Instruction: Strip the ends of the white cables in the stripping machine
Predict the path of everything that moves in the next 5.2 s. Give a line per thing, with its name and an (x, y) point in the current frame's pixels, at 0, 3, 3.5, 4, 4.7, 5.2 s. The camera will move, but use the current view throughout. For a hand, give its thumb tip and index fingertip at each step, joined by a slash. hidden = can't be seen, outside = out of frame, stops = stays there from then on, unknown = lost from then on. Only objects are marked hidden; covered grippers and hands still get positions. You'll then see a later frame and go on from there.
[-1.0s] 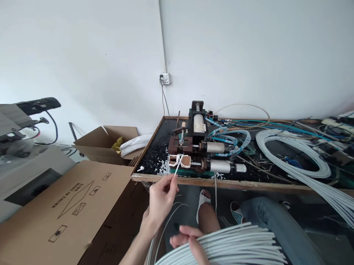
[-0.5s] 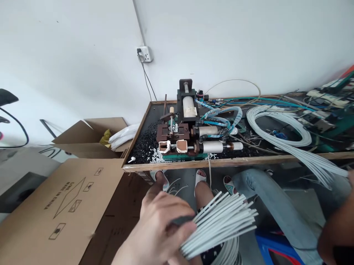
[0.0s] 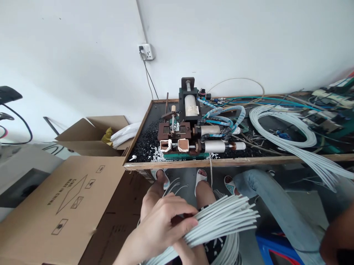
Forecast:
single white cable: hidden (178, 172) (186, 183) hidden hidden hidden
single white cable: hidden hidden hidden (201, 192) (173, 162) (171, 159)
left hand: (196, 216)/(199, 220) (174, 180)/(177, 187) (184, 186)/(188, 186) (196, 197)/(196, 213) (173, 166)/(176, 172) (172, 162)/(176, 170)

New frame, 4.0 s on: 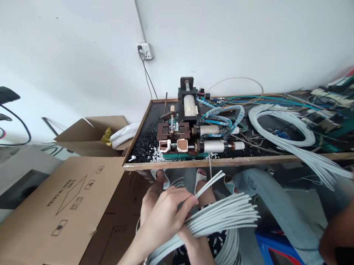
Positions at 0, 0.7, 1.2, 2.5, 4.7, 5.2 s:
single white cable: (200, 192) (172, 163) (171, 160) hidden hidden hidden
single white cable: hidden hidden hidden hidden (169, 161) (190, 190)
left hand: (195, 197)/(196, 213) (172, 166)/(175, 173) (172, 162)/(175, 170) (184, 198)/(190, 198) (168, 165)/(171, 170) (181, 196)/(185, 197)

